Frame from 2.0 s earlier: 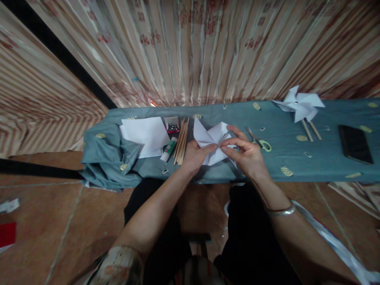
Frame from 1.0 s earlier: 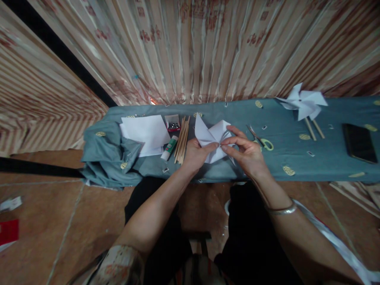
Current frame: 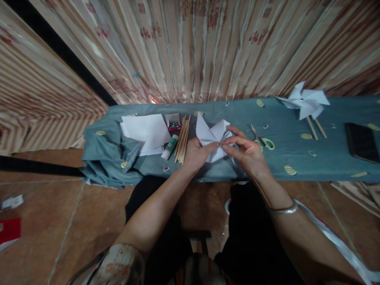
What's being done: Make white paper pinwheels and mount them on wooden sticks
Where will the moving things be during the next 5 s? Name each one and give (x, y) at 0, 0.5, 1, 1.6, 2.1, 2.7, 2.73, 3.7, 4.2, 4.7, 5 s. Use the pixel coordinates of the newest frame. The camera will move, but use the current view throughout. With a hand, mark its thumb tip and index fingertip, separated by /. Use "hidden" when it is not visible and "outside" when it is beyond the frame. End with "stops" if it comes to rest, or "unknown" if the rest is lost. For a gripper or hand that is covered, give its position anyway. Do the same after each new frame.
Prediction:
right hand: (222, 147)/(223, 145) (223, 147)/(223, 145) (221, 147)/(222, 145) (220, 148)/(221, 147) (219, 147)/(227, 132) (220, 150)/(220, 145) stops

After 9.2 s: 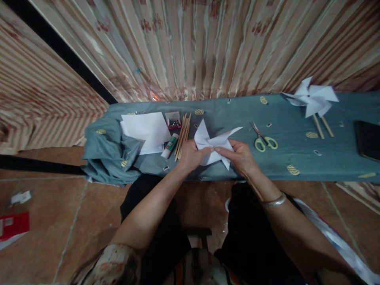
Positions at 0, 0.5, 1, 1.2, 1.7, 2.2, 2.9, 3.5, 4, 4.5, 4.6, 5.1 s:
white paper pinwheel: (214, 146) (213, 145) (213, 145) (213, 145) (213, 144) (212, 145) (213, 146) (212, 148) (210, 152) (202, 156) (202, 157) (195, 158)
left hand: (216, 148)/(211, 148) (215, 148)/(211, 146) (214, 148)/(210, 146) (213, 148)/(210, 146) (213, 147)/(211, 144) (212, 148)/(210, 144) (213, 148)/(211, 144) (215, 153)/(211, 143) (213, 157)/(209, 148) (207, 159)/(202, 150) (205, 160)/(200, 151) (198, 159)/(196, 157)
right hand: (215, 149)/(214, 146) (215, 149)/(215, 145) (215, 149)/(214, 144) (214, 148)/(213, 145) (214, 148)/(213, 143) (213, 149)/(212, 146) (213, 149)/(213, 147) (213, 153)/(214, 150) (209, 157)/(213, 154) (202, 161)/(206, 158) (200, 161)/(204, 158) (194, 161)/(197, 158)

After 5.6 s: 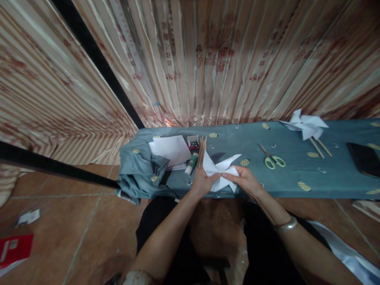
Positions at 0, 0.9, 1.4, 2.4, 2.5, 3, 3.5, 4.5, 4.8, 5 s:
white paper pinwheel: (221, 173) (218, 171) (218, 170) (239, 164) (240, 165) (240, 166) (238, 168) (251, 171) (250, 176) (246, 180)
wooden stick: hidden hidden hidden hidden hidden hidden (209, 158) (218, 168) (224, 163) (224, 170)
left hand: (223, 173)/(218, 172) (219, 172)/(218, 173) (222, 171)/(218, 172) (206, 163)/(208, 161) (206, 163)/(208, 160) (206, 163)/(207, 156) (209, 162)/(208, 159) (221, 164)/(222, 161) (228, 170)/(227, 167) (230, 173)/(229, 172)
right hand: (222, 174)/(220, 173) (218, 176)/(217, 172) (219, 173)/(219, 172) (242, 166)/(241, 165) (243, 166)/(242, 165) (244, 168)/(241, 167) (243, 169)/(240, 168) (257, 173)/(251, 169) (257, 179)/(250, 175) (253, 183)/(248, 182)

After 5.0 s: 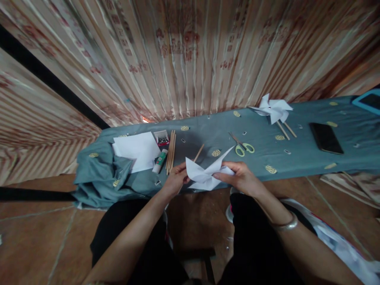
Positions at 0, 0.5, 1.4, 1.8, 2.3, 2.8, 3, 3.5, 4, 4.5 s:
white paper pinwheel: (208, 174) (205, 175) (203, 178) (205, 178) (209, 181) (208, 180) (208, 180) (207, 180) (207, 172) (203, 168)
wooden stick: (191, 165) (190, 171) (186, 179) (187, 179) (187, 180) (188, 180) (188, 180) (188, 179) hidden hidden
left hand: (196, 168)/(197, 167) (198, 164)/(199, 165) (201, 165)/(202, 163) (200, 170)/(202, 167) (200, 174)/(202, 170) (201, 175)/(203, 172) (201, 175)/(203, 172) (201, 176)/(204, 172) (202, 178)/(203, 178) (203, 176)/(201, 177)
right hand: (213, 176)/(212, 176) (210, 177)/(208, 175) (208, 180)/(204, 179) (213, 179)/(208, 179) (216, 178)/(210, 175) (217, 177)/(209, 176) (216, 177)/(209, 176) (216, 177)/(209, 176) (210, 172)/(210, 172) (203, 170)/(207, 169)

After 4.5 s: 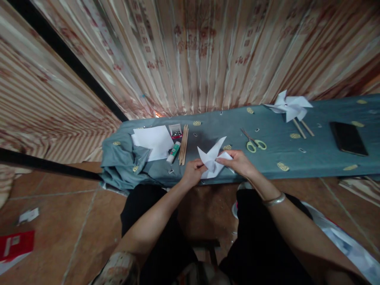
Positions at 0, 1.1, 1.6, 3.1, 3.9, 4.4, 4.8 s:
white paper pinwheel: (214, 160) (207, 166) (206, 169) (207, 167) stops
wooden stick: hidden (197, 192) (196, 192) (203, 192) (206, 192) (207, 194) (209, 192)
left hand: (213, 167)/(211, 168) (208, 175)/(208, 176) (205, 181)/(205, 184) (207, 185)/(208, 185) (209, 182)/(214, 186) stops
right hand: (215, 161)/(217, 161) (208, 167)/(211, 164) (207, 169)/(210, 167) (209, 167)/(215, 164) stops

